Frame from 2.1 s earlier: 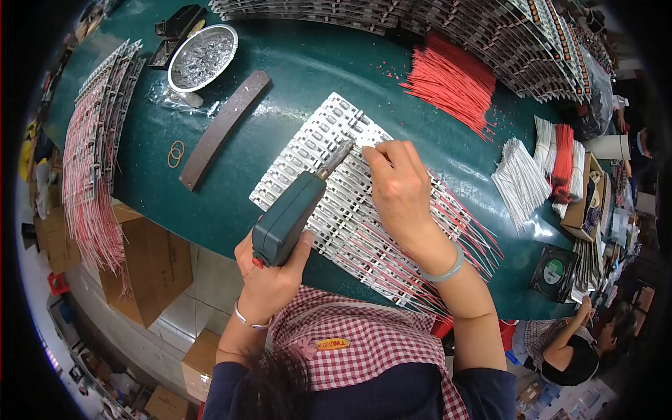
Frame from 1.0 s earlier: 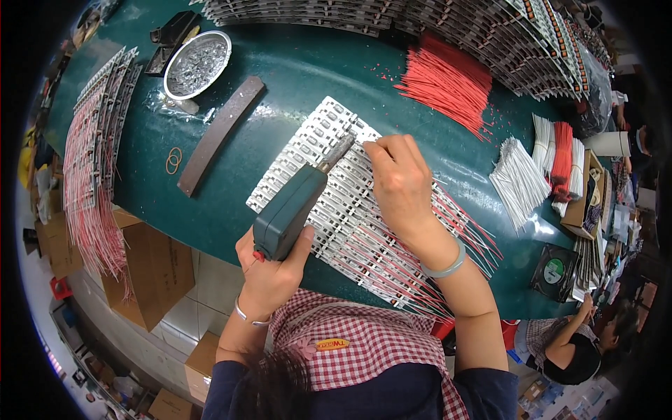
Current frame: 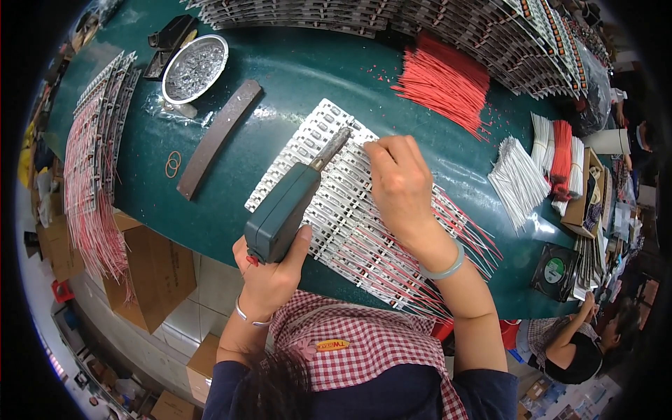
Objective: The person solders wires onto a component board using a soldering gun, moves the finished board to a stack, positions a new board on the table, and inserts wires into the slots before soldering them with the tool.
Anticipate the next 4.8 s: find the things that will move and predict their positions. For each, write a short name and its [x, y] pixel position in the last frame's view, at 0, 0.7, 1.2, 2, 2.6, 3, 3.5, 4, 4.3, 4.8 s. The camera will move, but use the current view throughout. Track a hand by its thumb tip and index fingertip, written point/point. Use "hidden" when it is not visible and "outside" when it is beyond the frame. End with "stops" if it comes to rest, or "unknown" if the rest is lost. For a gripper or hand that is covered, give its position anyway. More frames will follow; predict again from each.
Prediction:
dark green soldering gun: [290, 203] [295, 206] [290, 206] [302, 194] [170, 212] [246, 203] [293, 203] [215, 201] [143, 130] [175, 188]
left hand: [306, 229]/[297, 219] [307, 232]/[298, 220] [307, 231]/[298, 221] [314, 222]/[305, 210] [215, 211]/[189, 195] [271, 226]/[251, 203] [306, 231]/[298, 221] [242, 221]/[214, 208] [162, 154]/[153, 150] [204, 203]/[188, 193]
right hand: [378, 162]/[372, 149] [374, 164]/[368, 152] [374, 164]/[369, 152] [384, 154]/[377, 141] [383, 152]/[377, 142] [376, 155]/[370, 148] [373, 160]/[367, 150] [375, 161]/[368, 150] [379, 154]/[371, 142] [434, 103]/[430, 89]

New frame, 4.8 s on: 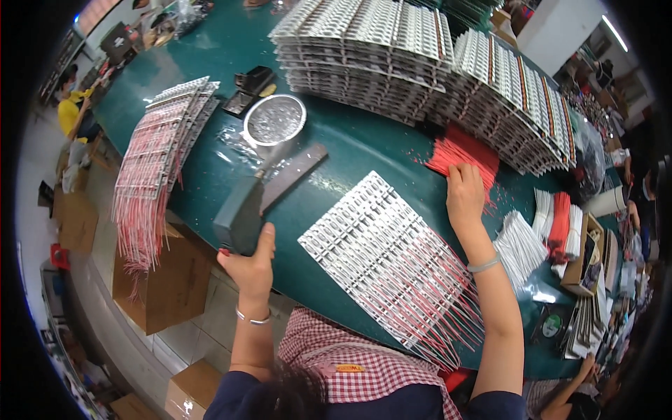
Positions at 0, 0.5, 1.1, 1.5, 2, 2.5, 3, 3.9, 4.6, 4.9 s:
dark green soldering gun: [245, 207] [259, 215] [263, 223] [259, 222] [310, 225] [336, 231] [347, 229] [339, 233] stops
small bunch of red wires: hidden [457, 165] [450, 175] [441, 186] [437, 212] [429, 218] [428, 218] [428, 218] [424, 221] [424, 221]
left hand: [267, 226]/[254, 214] [279, 236]/[268, 224] [284, 246]/[272, 231] [285, 246]/[270, 228] [331, 254]/[321, 233] [347, 256]/[342, 244] [355, 252]/[350, 244] [349, 259]/[343, 250] stops
right hand: [452, 180]/[450, 168] [454, 169]/[454, 166] [456, 191]/[454, 191] [444, 199]/[440, 202] [414, 203]/[412, 197] [410, 214]/[406, 200] [411, 216]/[406, 200] [410, 215]/[406, 200] [406, 220]/[402, 205] [407, 219]/[402, 203]

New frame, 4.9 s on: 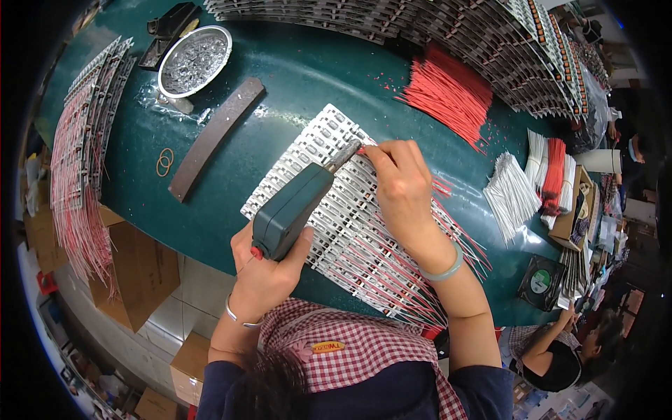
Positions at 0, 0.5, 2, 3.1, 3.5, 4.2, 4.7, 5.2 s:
dark green soldering gun: [297, 203] [286, 207] [285, 215] [275, 221] [279, 224] [269, 226] [270, 233] [277, 232]
small bunch of red wires: [403, 170] [402, 170] [398, 175] [398, 175] [393, 180] [392, 180] [387, 188] [386, 188]
left hand: [308, 231]/[301, 221] [304, 237]/[296, 229] [300, 242]/[291, 233] [293, 247]/[284, 236] [293, 249]/[287, 242] [288, 253]/[279, 242] [285, 257]/[277, 247] [287, 256]/[279, 249]
right hand: [380, 167]/[373, 148] [378, 166]/[372, 150] [374, 170]/[366, 157] [373, 176]/[367, 159] [368, 177]/[360, 163] [367, 181]/[359, 163] [362, 188]/[355, 171] [363, 185]/[354, 171]

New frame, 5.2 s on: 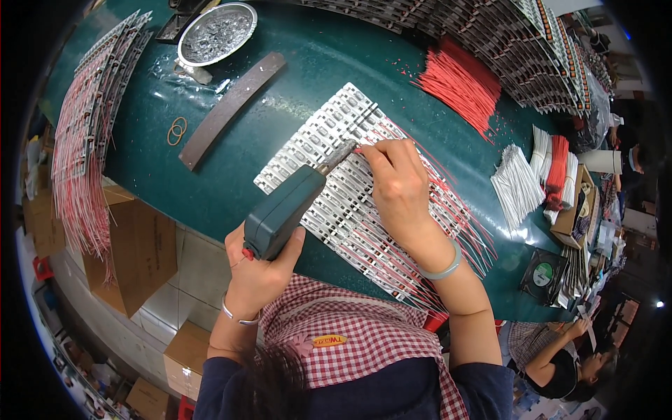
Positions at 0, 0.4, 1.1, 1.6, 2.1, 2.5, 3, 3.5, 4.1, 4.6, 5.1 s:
dark green soldering gun: [290, 204] [275, 207] [186, 199] [201, 197] [279, 219] [282, 217] [272, 221] [283, 216] [120, 125] [233, 228] [272, 231]
small bunch of red wires: [400, 167] [399, 166] [401, 166] [400, 173] [394, 174] [394, 175] [394, 174] [394, 175] [394, 175] [387, 184] [387, 183]
left hand: [299, 229]/[291, 221] [292, 233]/[283, 224] [222, 214]/[201, 199] [239, 221]/[211, 186] [292, 243]/[284, 235] [293, 242]/[285, 233] [287, 246]/[279, 227] [295, 241]/[287, 234] [141, 147]/[137, 141] [262, 259]/[242, 222] [287, 252]/[277, 241]
right hand: [377, 164]/[369, 149] [374, 164]/[370, 149] [377, 165]/[369, 150] [376, 167]/[368, 156] [373, 172]/[364, 158] [371, 173]/[363, 157] [370, 172]/[363, 158] [371, 173]/[364, 158] [366, 168]/[364, 159] [361, 181]/[355, 169] [363, 180]/[357, 167]

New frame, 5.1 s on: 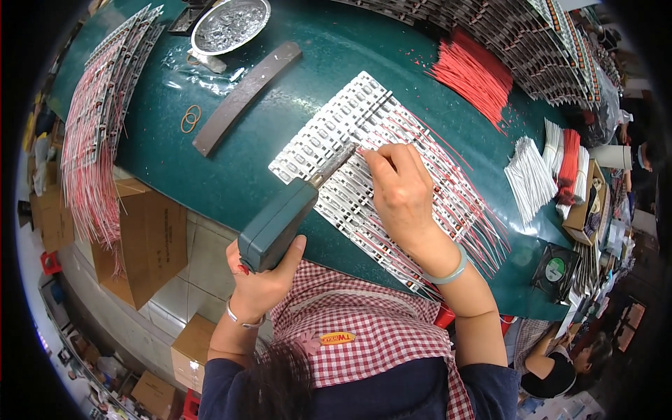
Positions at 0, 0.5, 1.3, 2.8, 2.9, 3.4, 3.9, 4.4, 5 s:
dark green soldering gun: [285, 216] [287, 216] [276, 228] [268, 236] [268, 238] [277, 235] [264, 236] [270, 235] [220, 216]
small bunch of red wires: [402, 170] [402, 170] [400, 176] [396, 183] [394, 184] [393, 184] [393, 184] [392, 185] hidden
left hand: [299, 239]/[290, 227] [301, 241]/[293, 228] [294, 246]/[286, 237] [289, 252]/[280, 244] [288, 255]/[279, 246] [291, 254]/[283, 245] [286, 256]/[277, 246] [288, 255]/[280, 249] [255, 248]/[232, 211]
right hand: [377, 168]/[371, 154] [378, 167]/[370, 155] [373, 171]/[368, 160] [370, 179]/[363, 167] [368, 180]/[361, 167] [367, 181]/[360, 168] [367, 181]/[360, 168] [366, 181]/[360, 169] [439, 117]/[438, 113]

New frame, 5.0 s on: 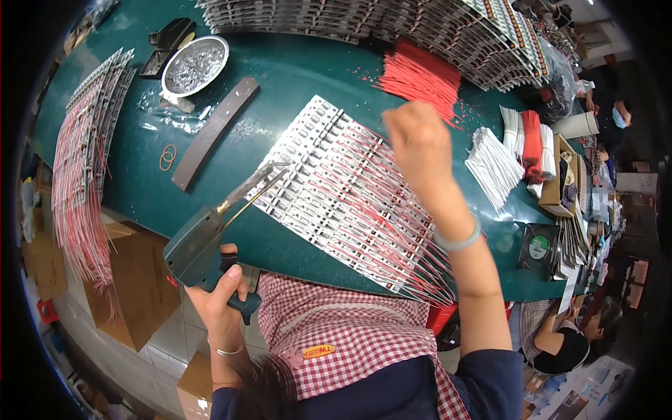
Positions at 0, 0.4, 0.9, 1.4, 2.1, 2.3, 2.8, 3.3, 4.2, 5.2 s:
dark green soldering gun: [202, 241] [196, 241] [193, 246] [192, 256] [248, 267] [252, 264] [247, 265] [241, 271] [249, 270] [244, 279]
small bunch of red wires: hidden [410, 89] [448, 97] [420, 149] [343, 206] [343, 206] [343, 206] [342, 210] [340, 213] [339, 221]
left hand: [236, 268]/[212, 236] [227, 265]/[212, 242] [230, 270]/[207, 238] [199, 280]/[213, 256] [266, 285]/[257, 272] [269, 283]/[261, 274] [265, 284]/[256, 273] [262, 288]/[252, 276] [265, 289]/[258, 280] [262, 297]/[253, 287]
right hand: [392, 125]/[390, 121] [398, 97]/[399, 100] [413, 102]/[413, 98] [386, 149]/[379, 143] [329, 208]/[319, 196] [327, 208]/[319, 195] [324, 208]/[319, 196] [324, 212]/[317, 201] [320, 214]/[316, 204] [317, 222]/[312, 211]

